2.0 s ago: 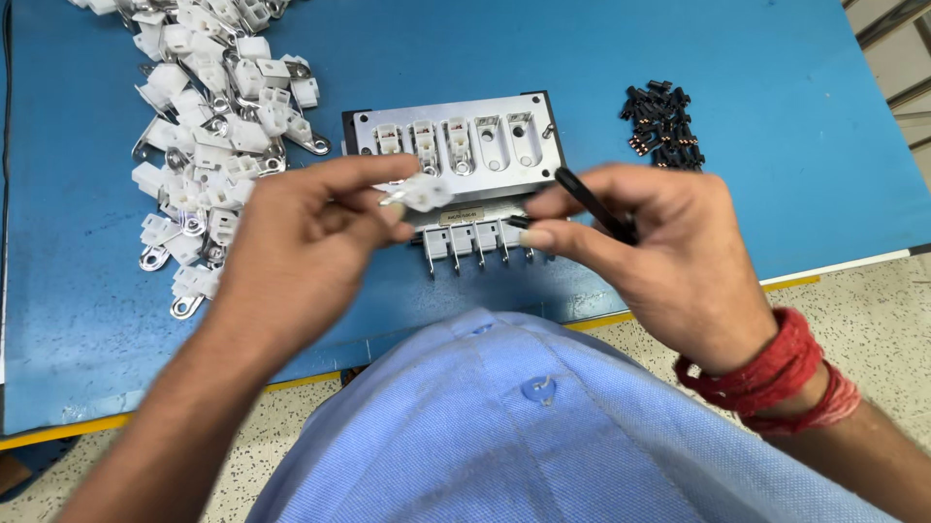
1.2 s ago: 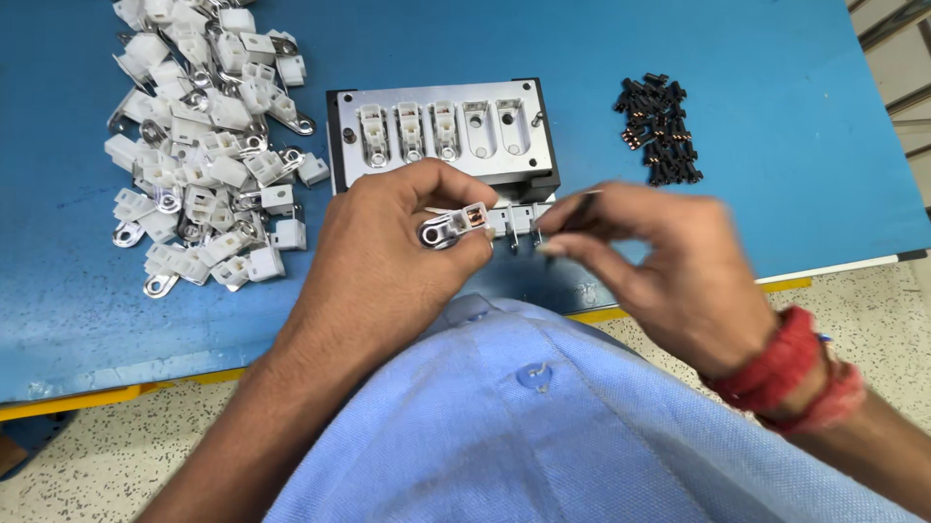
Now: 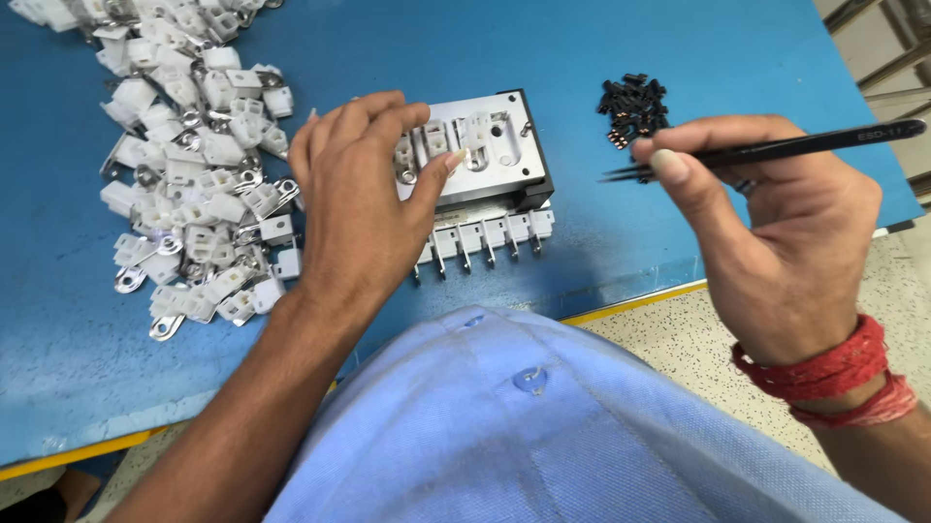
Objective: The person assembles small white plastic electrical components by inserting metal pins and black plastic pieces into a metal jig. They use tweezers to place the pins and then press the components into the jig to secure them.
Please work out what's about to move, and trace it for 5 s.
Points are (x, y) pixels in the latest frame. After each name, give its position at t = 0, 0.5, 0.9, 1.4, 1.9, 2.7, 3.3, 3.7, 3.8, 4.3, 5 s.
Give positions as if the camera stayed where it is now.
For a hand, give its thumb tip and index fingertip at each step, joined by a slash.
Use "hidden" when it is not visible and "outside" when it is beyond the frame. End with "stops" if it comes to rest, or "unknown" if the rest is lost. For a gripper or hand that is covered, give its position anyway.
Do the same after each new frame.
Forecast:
black tweezers: (764, 151) (724, 153) (689, 161) (670, 136) (652, 127) (475, 233) (333, 206) (395, 268) (381, 276) (429, 302) (479, 144)
white plastic housing with metal tab: hidden hidden (245, 199) (241, 192) (364, 174) (405, 285) (127, 271) hidden hidden hidden (350, 270)
left hand: (456, 163)/(424, 119) (464, 157)/(421, 116) (273, 211)/(229, 199) (259, 209)/(220, 205) (336, 177)/(371, 146) (444, 321)/(453, 259) (174, 262)/(165, 212) unknown
right hand: (658, 159)/(662, 138) (644, 174)/(640, 153) (660, 172)/(623, 168) (622, 155)/(647, 148) (616, 145)/(645, 141) (434, 270)/(450, 262) (345, 233)/(332, 254) (398, 287)/(391, 303) (387, 301)/(384, 320) (427, 341)/(412, 318) (437, 194)/(453, 163)

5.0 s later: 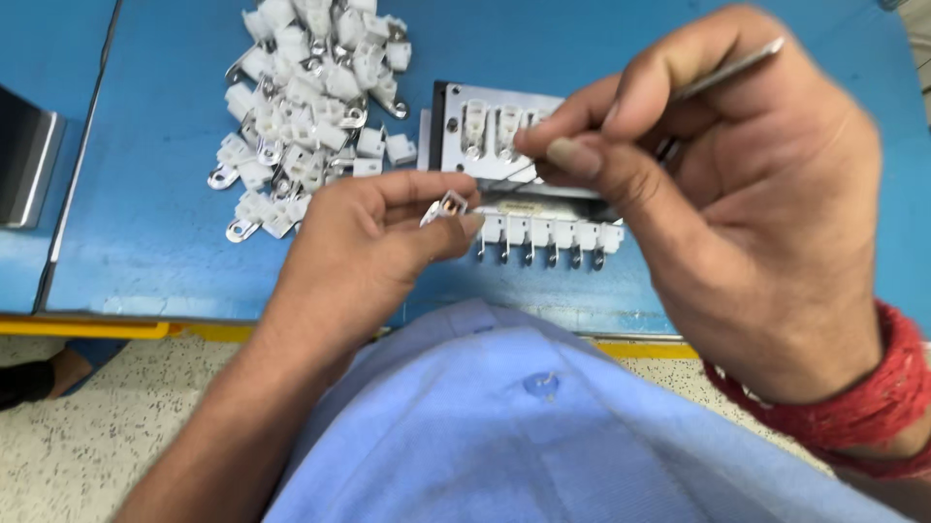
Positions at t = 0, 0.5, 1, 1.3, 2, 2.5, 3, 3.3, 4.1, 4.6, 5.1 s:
black tweezers: (662, 105) (659, 170) (678, 132) (677, 127) (761, 164) (739, 196) (722, 187) (629, 212) (626, 235) (694, 200) (711, 223)
white plastic housing with metal tab: (447, 209) (520, 218) (640, 139) (633, 132) (616, 129) stops
white plastic housing with metal tab: (400, 150) (400, 150) (400, 150) (400, 150) (408, 117) (494, 165) (531, 201) (543, 246) (516, 253) (465, 212) (480, 211)
small black insert with copper contacts: (452, 205) (526, 210) hidden hidden hidden hidden hidden hidden hidden hidden hidden
left hand: (477, 228)/(478, 190) (540, 248)/(544, 204) (605, 225)/(549, 145) (445, 190)/(421, 135) (410, 154)/(396, 101) (513, 184)/(479, 145) (546, 227)/(548, 183) (577, 275)/(575, 223) (541, 278)/(540, 241) (469, 250)/(400, 151) (434, 239)/(404, 146)
right hand: (592, 146)/(631, 116) (612, 178)/(639, 167) (609, 161)/(635, 126) (615, 159)/(644, 115) (708, 165)/(732, 165) (677, 205)/(708, 207) (668, 198)/(666, 190) (571, 241)/(575, 226) (592, 251)/(606, 233) (660, 206)/(672, 179) (688, 225)/(701, 204)

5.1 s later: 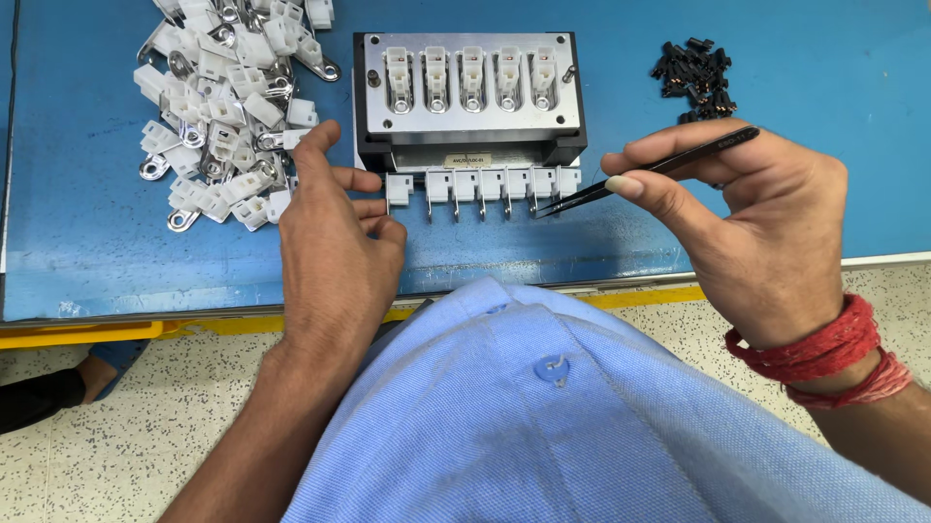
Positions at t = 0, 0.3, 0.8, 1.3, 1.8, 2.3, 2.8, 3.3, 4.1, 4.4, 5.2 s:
black tweezers: (647, 171) (661, 173) (754, 160) (727, 150) (466, 157) (453, 139) (472, 168) (479, 190) (556, 161) (683, 147) (712, 112)
white plastic housing with metal tab: (278, 206) (278, 206) (278, 206) (311, 240) (295, 147) (318, 245) (361, 231) (362, 239) (363, 204) (375, 193) (368, 201)
white plastic housing with metal tab: (301, 181) (301, 181) (301, 181) (301, 181) hidden hidden hidden hidden hidden hidden (311, 208)
small black insert with copper contacts: hidden hidden hidden hidden (373, 175) (389, 235) (404, 210) (405, 223) hidden hidden hidden
left hand: (375, 224)/(324, 128) (393, 217)/(340, 129) (315, 236)/(278, 195) (334, 258)/(293, 229) (321, 122)/(309, 109) (409, 243)/(423, 197) (426, 231)/(416, 197) (422, 242)/(413, 207) (390, 227)/(354, 177) (385, 221)/(352, 138) (311, 229)/(301, 186)
right hand: (622, 177)/(635, 151) (635, 177)/(647, 153) (711, 166)/(716, 178) (680, 169)/(698, 135) (422, 194)/(405, 155) (434, 195)/(430, 189) (422, 192)/(424, 154) (429, 221)/(432, 185) (533, 187)/(532, 156) (660, 156)/(665, 135) (653, 119)/(657, 113)

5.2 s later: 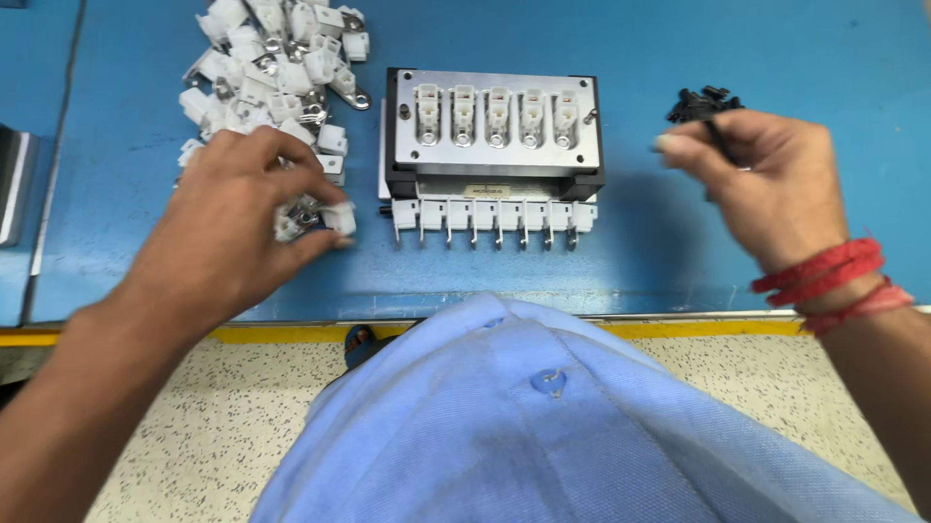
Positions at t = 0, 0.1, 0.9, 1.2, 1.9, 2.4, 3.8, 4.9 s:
black tweezers: (722, 142) (670, 147) (536, 225) (540, 200) (566, 183) (560, 188) (654, 197) (651, 198)
white plastic housing with metal tab: (337, 219) (337, 199) (443, 220) (458, 236) (425, 239) (367, 224) (403, 212) (400, 208)
small black insert with copper contacts: hidden (588, 166) (486, 243) (472, 238) (446, 230) hidden hidden hidden
left hand: (336, 239)/(329, 198) (353, 225)/(334, 186) (445, 246)/(465, 190) (462, 261)/(482, 215) (458, 255)/(452, 218) (373, 244)/(369, 204) (386, 223)/(372, 163) (384, 218)/(354, 154)
right hand: (665, 147)/(669, 141) (620, 175)/(612, 161) (497, 269)/(508, 269) (496, 241)/(517, 250) (526, 224)/(523, 182) (530, 218)/(529, 188) (616, 204)/(617, 195) (613, 208)/(611, 200)

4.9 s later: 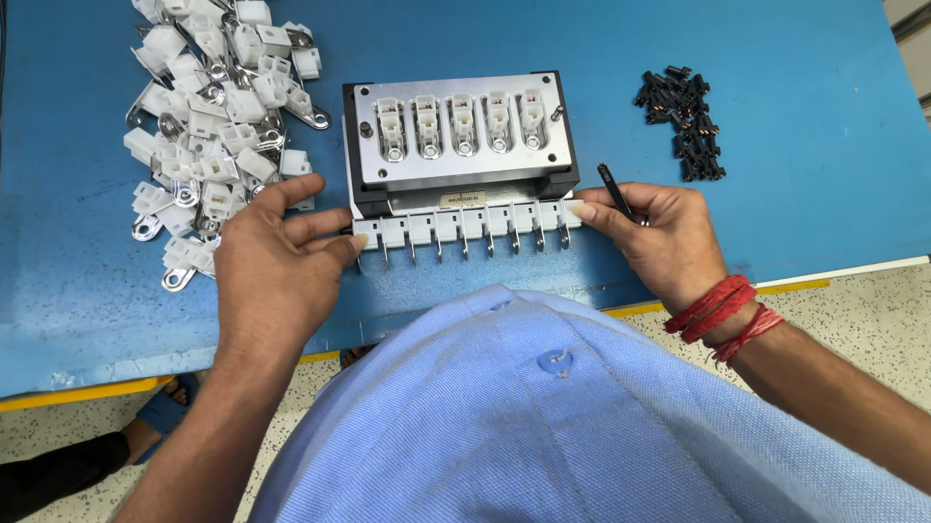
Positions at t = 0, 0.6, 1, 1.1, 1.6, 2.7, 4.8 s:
black tweezers: (618, 198) (622, 191) (620, 186) (621, 188) (645, 218) (540, 159) (525, 149)
white plastic housing with metal tab: (498, 121) (498, 121) (498, 121) (498, 121) (498, 121) (236, 89) outside
white plastic housing with metal tab: (532, 118) (532, 118) (532, 118) (532, 118) (532, 118) (307, 97) outside
five-slot metal jig plate: (463, 128) (463, 128) (463, 128) (463, 128) (467, 130) (159, 93) outside
left hand: (351, 247)/(314, 185) (358, 245)/(331, 192) (351, 244)/(321, 193) (342, 235)/(307, 187) (464, 179)/(472, 175) (138, 126)/(173, 92) unknown
right hand: (582, 212)/(580, 203) (579, 204)/(582, 195) (582, 203)/(583, 201) (584, 208)/(588, 204) (611, 214)/(610, 230) (507, 133)/(506, 170) (498, 202)/(500, 172)

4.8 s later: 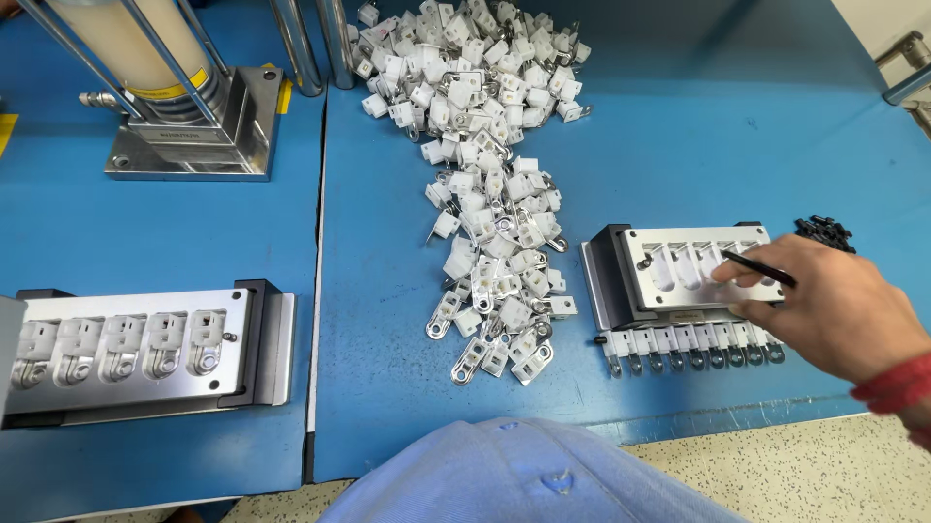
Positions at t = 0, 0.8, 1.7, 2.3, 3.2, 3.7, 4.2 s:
black tweezers: (764, 270) (763, 350) (886, 308) (888, 338) (891, 334) outside outside
white plastic housing with metal tab: (560, 307) (560, 307) (556, 289) (719, 325) (693, 349) (652, 306) (621, 260)
small black insert with copper contacts: hidden hidden hidden (814, 333) (717, 345) hidden hidden
right hand: (733, 311)/(729, 285) (715, 356)/(719, 339) (839, 320)/(849, 299) (843, 344)/(827, 330) (845, 357)/(836, 333) (877, 311)/(885, 290) outside/(923, 285)

